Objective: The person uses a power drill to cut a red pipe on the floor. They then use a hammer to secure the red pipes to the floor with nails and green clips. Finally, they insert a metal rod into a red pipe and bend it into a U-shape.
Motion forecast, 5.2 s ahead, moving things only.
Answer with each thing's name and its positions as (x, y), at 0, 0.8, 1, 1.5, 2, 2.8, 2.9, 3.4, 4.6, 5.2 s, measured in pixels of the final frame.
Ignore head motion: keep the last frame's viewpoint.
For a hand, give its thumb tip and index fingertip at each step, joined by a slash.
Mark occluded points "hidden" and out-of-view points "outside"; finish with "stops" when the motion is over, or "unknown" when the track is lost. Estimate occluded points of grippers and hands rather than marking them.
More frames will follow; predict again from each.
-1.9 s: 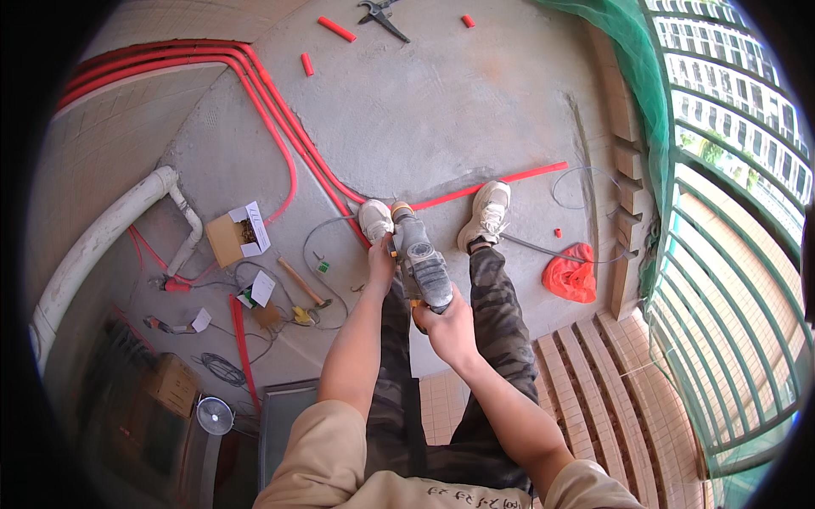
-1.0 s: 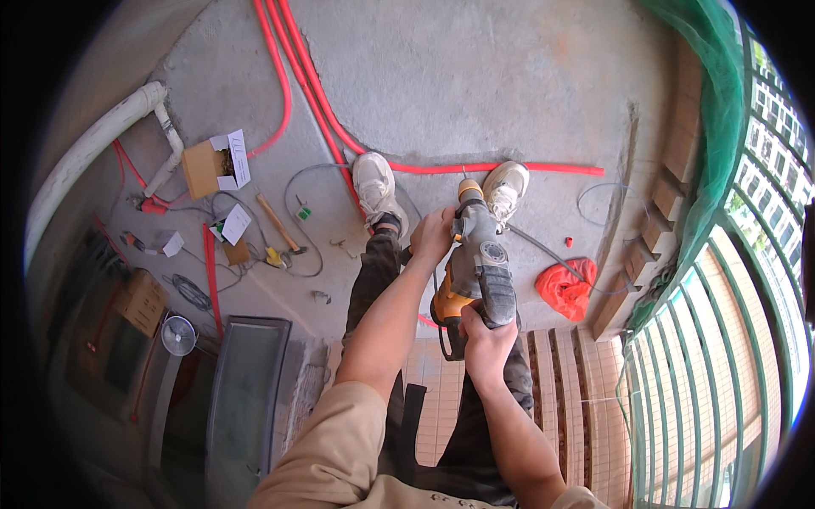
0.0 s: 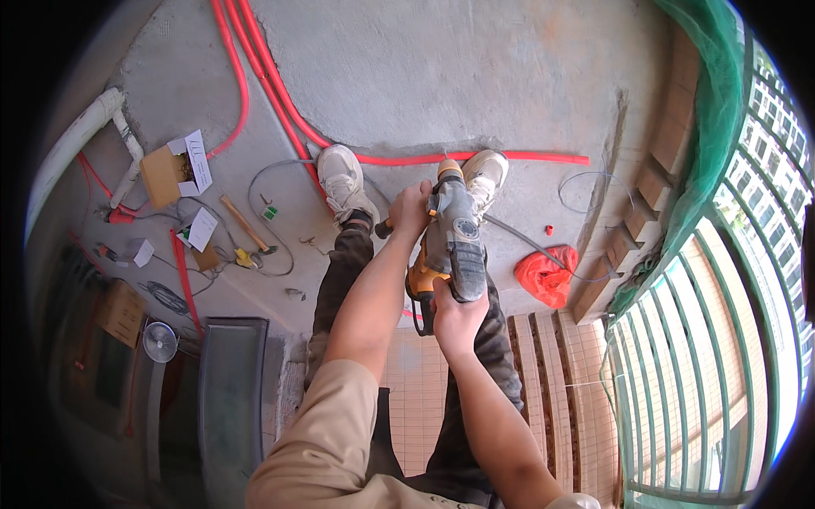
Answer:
gray and orange power drill: (452, 238) (455, 224) (459, 222) (462, 231) (446, 260) (440, 257) (430, 247) (397, 219) (442, 263) (449, 264)
long bent red pipe: (316, 137) (316, 137) (316, 137) (316, 137) (316, 137) (316, 137) (316, 137) (316, 137) (316, 137) (317, 107)
left hand: (429, 195)/(424, 193) (428, 177)/(427, 187) (430, 178)/(428, 187) (430, 199)/(434, 192) (421, 215)/(420, 213) (418, 215)/(419, 210) (409, 210)/(416, 201) (376, 180)/(385, 177) (425, 135)/(422, 138) (486, 138)/(479, 125)
right hand: (441, 279)/(449, 278) (438, 262)/(447, 256) (444, 262)/(451, 257) (450, 278)/(457, 278) (435, 315)/(439, 314) (427, 315)/(441, 302) (425, 308)/(439, 297) (406, 295)/(422, 283) (398, 321)/(417, 309) (411, 330)/(428, 313)

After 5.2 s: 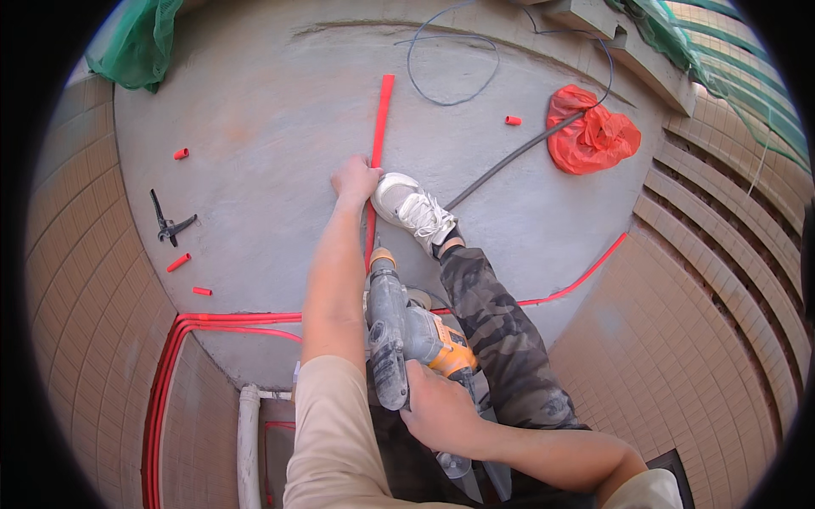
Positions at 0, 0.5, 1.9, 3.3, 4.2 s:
gray and orange power drill: (402, 331) (402, 324) (394, 329) (388, 302) (386, 287)
long bent red pipe: (294, 317) (297, 316) (334, 311) stops
left hand: (381, 170)/(369, 171) (379, 168)/(370, 167) (391, 273)/(420, 268) (378, 247)/(404, 254) (378, 240)/(406, 245)
right hand: (406, 407)/(415, 382) (398, 405)/(409, 382) (416, 390)/(420, 364) (393, 356)/(396, 333) (395, 330)/(397, 325)

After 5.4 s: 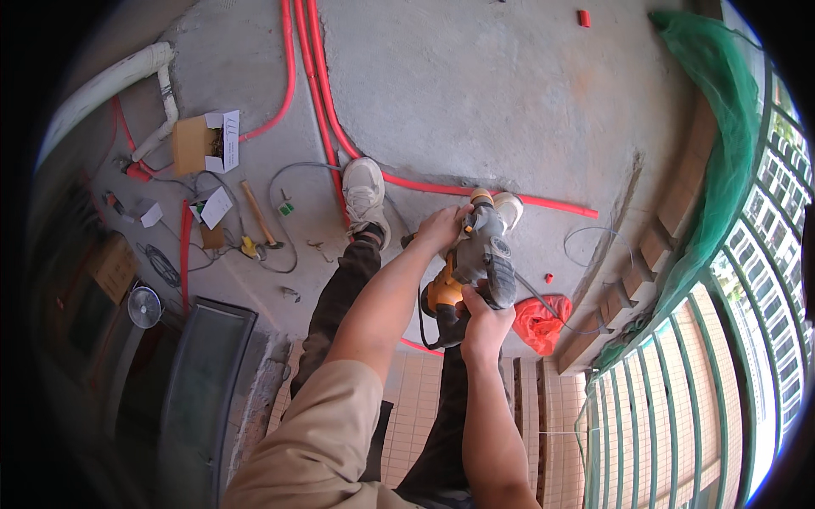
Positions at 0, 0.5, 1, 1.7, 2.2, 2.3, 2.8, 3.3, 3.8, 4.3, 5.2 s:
gray and orange power drill: (479, 257) (433, 341) (286, 346) (296, 304) (285, 307) stops
wooden-handled hammer: (260, 215) (260, 215) (260, 215) (260, 215) (260, 215) (260, 215) (260, 215) (260, 215) (260, 215) (257, 196) (476, 178)
block of green wall plugs: (287, 209) (287, 209) (287, 209) (287, 209) (287, 209) (287, 209) (338, 219) (338, 226) (314, 206) stops
left hand: (471, 205)/(459, 217) (448, 254)/(443, 260) (346, 277)/(347, 275) (334, 323)/(332, 323) (302, 278)/(300, 278) (293, 241)/(287, 237) (338, 215)/(344, 205) (346, 228)/(345, 214) (310, 202)/(306, 200) (264, 220)/(255, 221) (393, 112)/(395, 102)
right hand: (470, 288)/(478, 285) (463, 366)/(468, 359) (353, 348)/(358, 345) (404, 239)/(409, 232) (380, 228)/(383, 222) (369, 225)/(372, 218) (352, 220)/(347, 202) (342, 216)/(340, 210) (412, 102)/(413, 96) (515, 194)/(517, 184) (470, 187)/(481, 175)

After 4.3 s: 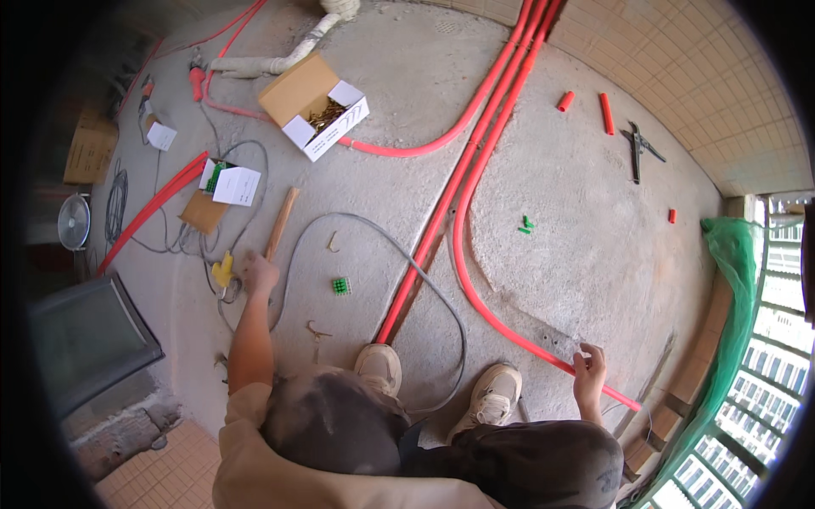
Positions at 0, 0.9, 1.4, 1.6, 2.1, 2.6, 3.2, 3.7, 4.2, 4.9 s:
wooden-handled hammer: (279, 229) (588, 317) (563, 282) (584, 299) (564, 466) (532, 485) outside (612, 504) (531, 309) (537, 313)
long bent red pipe: (465, 282) (465, 282) (465, 282) (465, 282) (465, 282) (465, 282) (465, 282) (465, 282) (465, 282) (472, 252)
green wall plug: (526, 220) (513, 223) (480, 211) (466, 206) (429, 194) (432, 201) (433, 230) (432, 229) hidden hidden
left hand: (262, 262)/(251, 256) (514, 228)/(519, 220) (519, 235)/(524, 234) (532, 246)/(541, 245) (432, 198)/(435, 194) (432, 205)/(437, 201) (430, 236)/(435, 231) (422, 235)/(435, 226) (452, 228)/(449, 222) (433, 214)/(440, 209)
right hand: (578, 356)/(581, 347) (563, 332)/(571, 324) (544, 305)/(550, 296) (564, 319)/(569, 315) (542, 477)/(548, 479) outside/(501, 500) outside outside/(584, 506) (522, 338)/(532, 327) (530, 346)/(542, 344)

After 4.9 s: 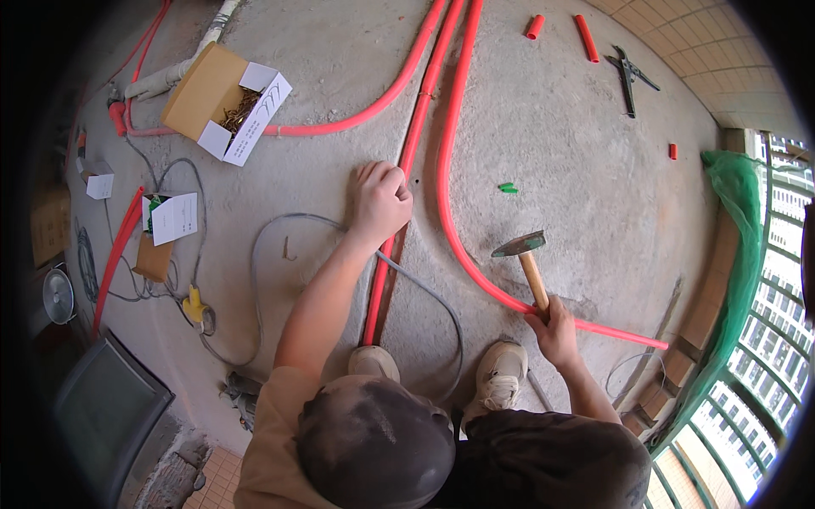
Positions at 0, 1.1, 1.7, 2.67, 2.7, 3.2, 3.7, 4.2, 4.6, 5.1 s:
wooden-handled hammer: (535, 282) (548, 270) (498, 215) (497, 205) (480, 203) (473, 203) (465, 220) (457, 233) (443, 229) (445, 229)
long bent red pipe: (451, 235) (447, 255) (447, 255) (453, 263) (453, 262) (459, 271) (445, 246) (445, 246) (451, 251) (456, 253)
left hand: (397, 183)/(404, 176) (412, 183)/(424, 155) (409, 184)/(410, 148) (474, 251)/(449, 216) (474, 251)/(449, 216) (471, 253)/(448, 220) (378, 222)/(374, 208) (410, 202)/(419, 192) (440, 138)/(455, 130) (437, 125)/(457, 120)
right hand: (529, 317)/(543, 314) (531, 303)/(540, 296) (516, 248)/(523, 237) (511, 223)/(508, 208) (509, 224)/(505, 209) (502, 236)/(503, 219) (456, 276)/(469, 257) (449, 285)/(461, 267) (439, 280)/(453, 254) (439, 282)/(449, 255)

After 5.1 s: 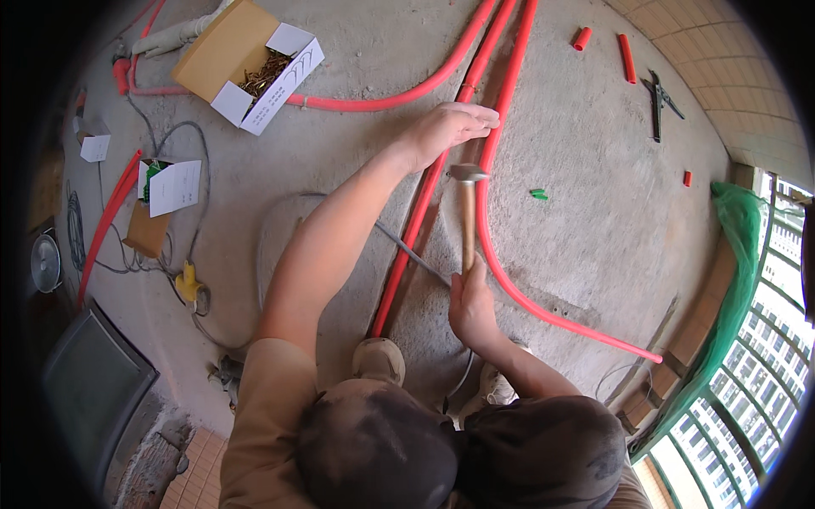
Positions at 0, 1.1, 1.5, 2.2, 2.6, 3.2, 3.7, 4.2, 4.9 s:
wooden-handled hammer: (469, 225) (581, 351) (545, 364) (548, 345) (547, 335) (553, 341) (551, 332) (571, 349) (555, 355)
long bent red pipe: (489, 255) (520, 284) stops
green wall plug: (541, 197) (541, 197) (541, 197) (541, 197) (541, 197) (541, 197) (541, 197) (556, 224) (565, 312)
left hand: (479, 119)/(496, 117) (514, 181)/(522, 179) (543, 301)/(549, 300) (536, 296)/(561, 290) (537, 298)/(562, 287) (530, 299)/(538, 286) (528, 298)/(536, 287) (537, 215)/(546, 212) (548, 308)/(556, 308)
right hand: (457, 278)/(470, 252) (558, 384)/(569, 369) (534, 400)/(544, 383) (542, 379)/(550, 363) (542, 371)/(550, 357) (551, 372)/(558, 364) (549, 364)/(556, 355) (556, 381)/(559, 374) (543, 387)/(547, 379)

